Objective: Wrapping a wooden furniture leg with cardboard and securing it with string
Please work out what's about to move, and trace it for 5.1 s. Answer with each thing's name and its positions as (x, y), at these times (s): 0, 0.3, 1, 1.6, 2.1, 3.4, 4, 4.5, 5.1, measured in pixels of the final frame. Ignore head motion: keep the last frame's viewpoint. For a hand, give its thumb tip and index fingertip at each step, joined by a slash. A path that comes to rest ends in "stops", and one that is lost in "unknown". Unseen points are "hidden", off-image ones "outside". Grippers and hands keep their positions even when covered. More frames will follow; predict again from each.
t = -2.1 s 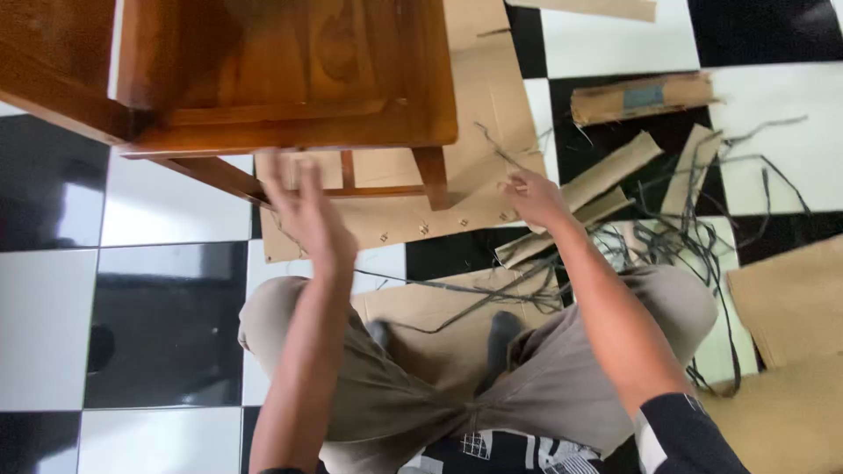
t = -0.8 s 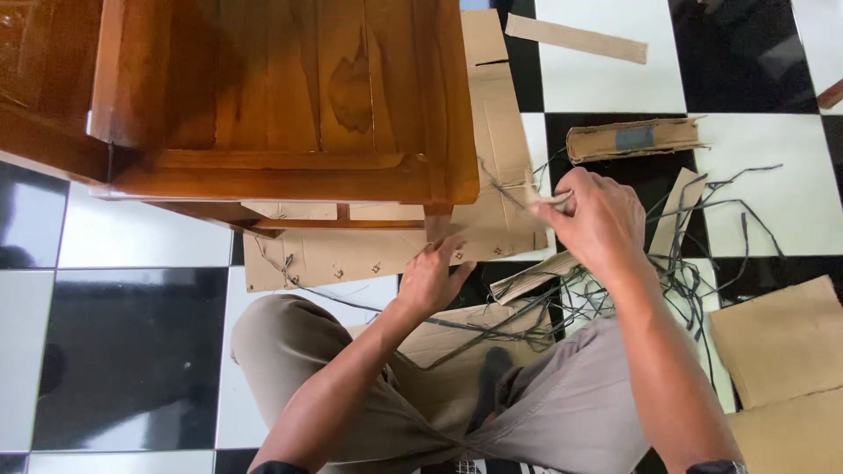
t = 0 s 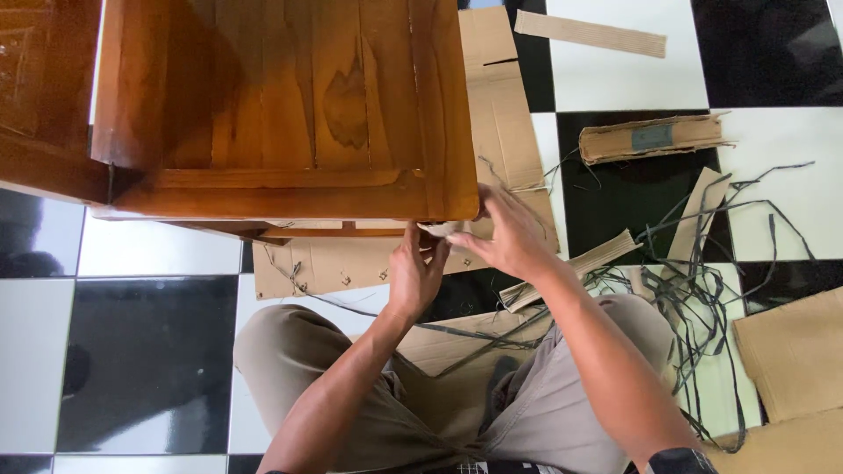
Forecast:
long corrugated cardboard strip: (445, 228) (439, 225) (434, 225) (438, 225) (439, 224) (443, 231) (446, 230) (463, 259) (498, 276)
left hand: (445, 241)/(425, 222) (439, 236)/(413, 219) (437, 235)/(411, 215) (443, 233)/(424, 226) (436, 236)/(415, 217) (441, 249)/(423, 238) (437, 249)/(425, 238) (456, 260)/(453, 257) (481, 300)/(486, 309)
right hand: (445, 234)/(463, 196) (442, 222)/(462, 204) (444, 225)/(458, 199) (450, 224)/(453, 196) (438, 223)/(453, 200) (444, 236)/(462, 203) (444, 239)/(462, 196) (456, 251)/(471, 203) (503, 205)/(520, 198)

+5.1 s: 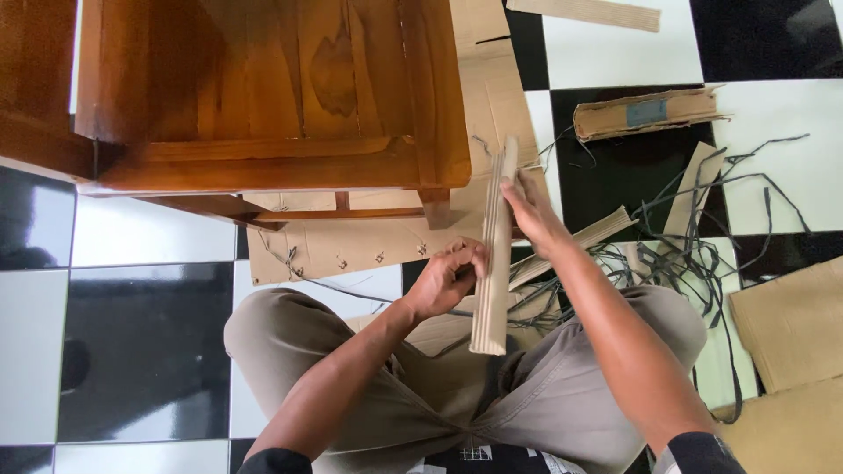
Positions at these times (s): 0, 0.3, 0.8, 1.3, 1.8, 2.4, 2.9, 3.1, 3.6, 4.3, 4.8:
long corrugated cardboard strip: (495, 246) (496, 177) (448, 219) (437, 207) stops
short dark string: (482, 145) (482, 145) (482, 145) (482, 145) (482, 145) (482, 145) (482, 145) (482, 145) (532, 135) (455, 271) (469, 260)
left hand: (479, 270)/(483, 278) (458, 259)/(470, 245) (447, 229)/(442, 211) (433, 217)/(411, 205) (429, 216)/(410, 200) (460, 277)/(450, 272) (470, 268)/(465, 260) (461, 271)/(457, 260) (458, 270)/(456, 260) (451, 225)/(463, 234) (466, 230)/(470, 242)
right hand: (499, 177)/(516, 173) (480, 187)/(493, 172) (442, 227)/(454, 189) (437, 220)/(450, 189) (434, 222)/(452, 187) (474, 288)/(475, 272) (520, 258)/(525, 245) (523, 241)/(534, 229) (508, 226)/(509, 223) (474, 300)/(482, 317) (493, 238)/(493, 229)

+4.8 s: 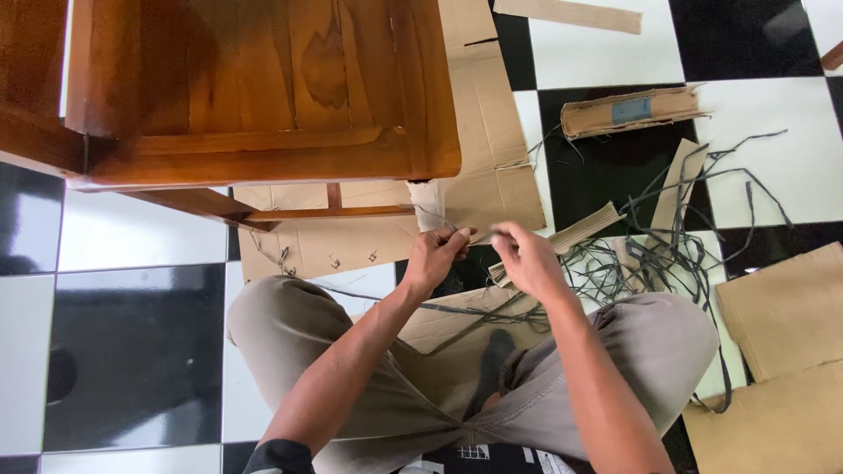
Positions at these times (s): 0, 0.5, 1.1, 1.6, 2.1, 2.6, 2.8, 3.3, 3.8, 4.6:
long corrugated cardboard strip: (427, 204) (427, 204) (427, 204) (443, 199) (432, 203) (428, 205) (429, 202) (428, 204) stops
short dark string: (479, 237) (460, 230) (468, 224) (467, 169) hidden hidden hidden hidden (477, 126) (433, 164)
left hand: (466, 231)/(470, 243) (475, 237)/(475, 254) (440, 210)/(448, 215) (457, 211)/(409, 173) (447, 208)/(415, 175) (448, 204)/(426, 181) (450, 203)/(433, 179) (446, 203)/(443, 180) (450, 201)/(442, 184) (441, 203)/(435, 180)
right hand: (492, 238)/(492, 230) (505, 224)/(499, 211) (505, 227)/(508, 234) (500, 153)/(501, 159) (435, 204)/(446, 182) (419, 197)/(439, 179) (415, 198)/(442, 179) (419, 202)/(441, 170) (491, 148)/(480, 136) (403, 199)/(426, 160)

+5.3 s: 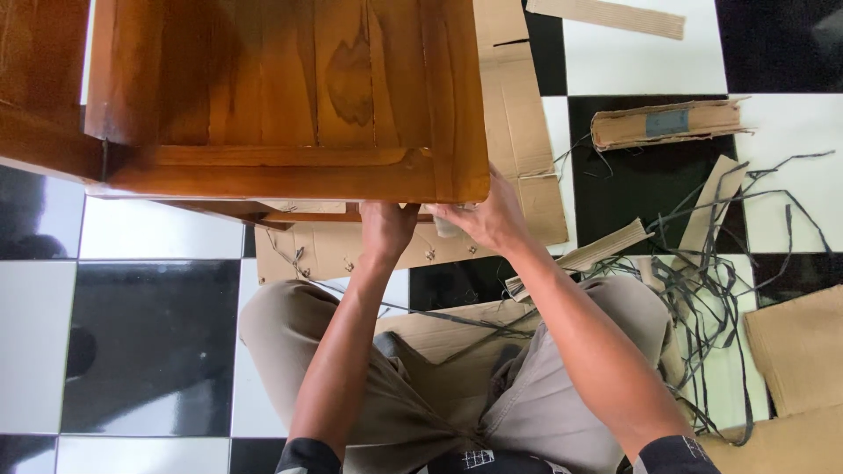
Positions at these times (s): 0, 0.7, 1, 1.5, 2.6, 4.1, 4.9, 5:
long corrugated cardboard strip: (447, 225) (449, 224) (441, 213) (443, 208) stops
short dark string: (420, 207) (414, 212) (437, 241) (456, 235) (456, 216) (445, 207) stops
left hand: (414, 210)/(415, 193) (414, 213)/(418, 216) (441, 222)/(444, 227) (455, 210)/(457, 221) (468, 214)/(465, 222) (449, 224)/(449, 216) (445, 213)/(445, 220) (448, 213)/(445, 221)
right hand: (430, 211)/(446, 166) (438, 201)/(446, 172) (435, 203)/(451, 188) (437, 209)/(465, 206) (463, 239)/(461, 243) (455, 214)/(454, 212) stops

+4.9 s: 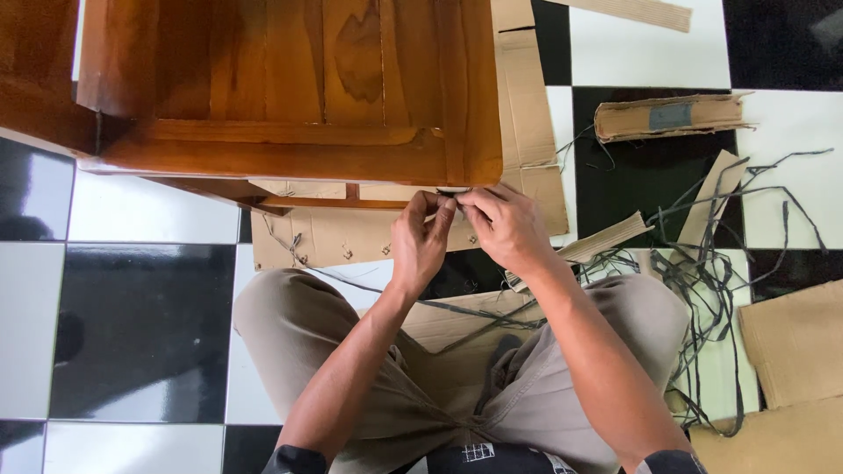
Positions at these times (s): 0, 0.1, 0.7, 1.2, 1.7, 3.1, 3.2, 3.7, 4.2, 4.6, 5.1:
short dark string: (449, 195) (450, 195) (457, 195) (453, 193) (453, 198) (463, 201) (465, 199) (468, 203) (467, 206) (463, 209) (458, 196)
left hand: (450, 203)/(449, 211) (453, 203)/(449, 211) (450, 198)/(452, 199) (448, 200)/(447, 198) (460, 215)/(452, 204) (455, 222)/(467, 209) (455, 221)/(473, 208) (454, 223)/(464, 224) (446, 216)/(462, 211) (457, 228)/(461, 227) (456, 206)/(455, 207)
right hand: (464, 202)/(456, 204) (463, 203)/(459, 206) (463, 201)/(461, 201) (465, 200)/(459, 196) (464, 203)/(456, 203) (484, 183)/(485, 188) (484, 187)/(487, 195) (483, 199)/(476, 208) (487, 203)/(491, 202) (465, 213)/(460, 201) (468, 201)/(463, 203)

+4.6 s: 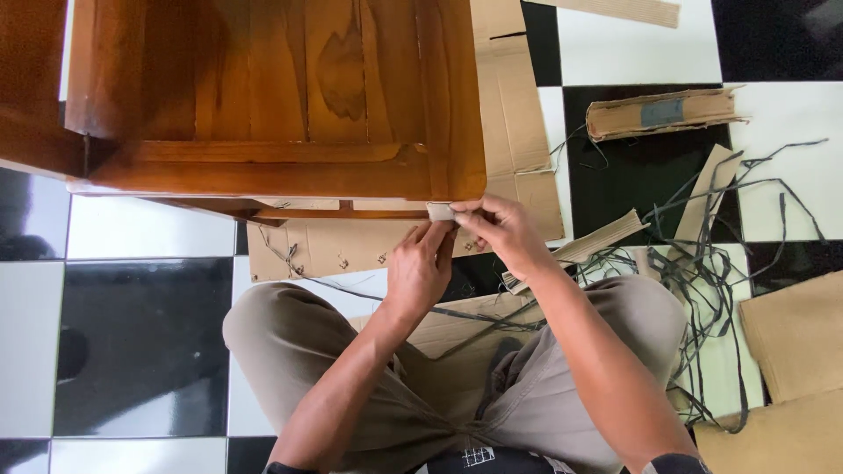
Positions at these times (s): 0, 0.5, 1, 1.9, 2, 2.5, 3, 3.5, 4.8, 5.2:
left hand: (450, 234)/(455, 233) (448, 213)/(447, 214) (443, 211)/(451, 204) (448, 208)/(446, 206) (449, 208)/(447, 206) (447, 209)/(449, 204) (449, 214)/(449, 212) (450, 214)/(450, 211) (464, 225)/(461, 222) (465, 211)/(465, 215)
right hand: (458, 219)/(453, 207) (460, 207)/(455, 210) (463, 207)/(459, 207) (464, 206)/(464, 206) (463, 206)/(459, 204) (466, 208)/(455, 208) (460, 215)/(457, 211) (461, 215)/(457, 212) (477, 225)/(481, 224) (477, 225)/(480, 228)

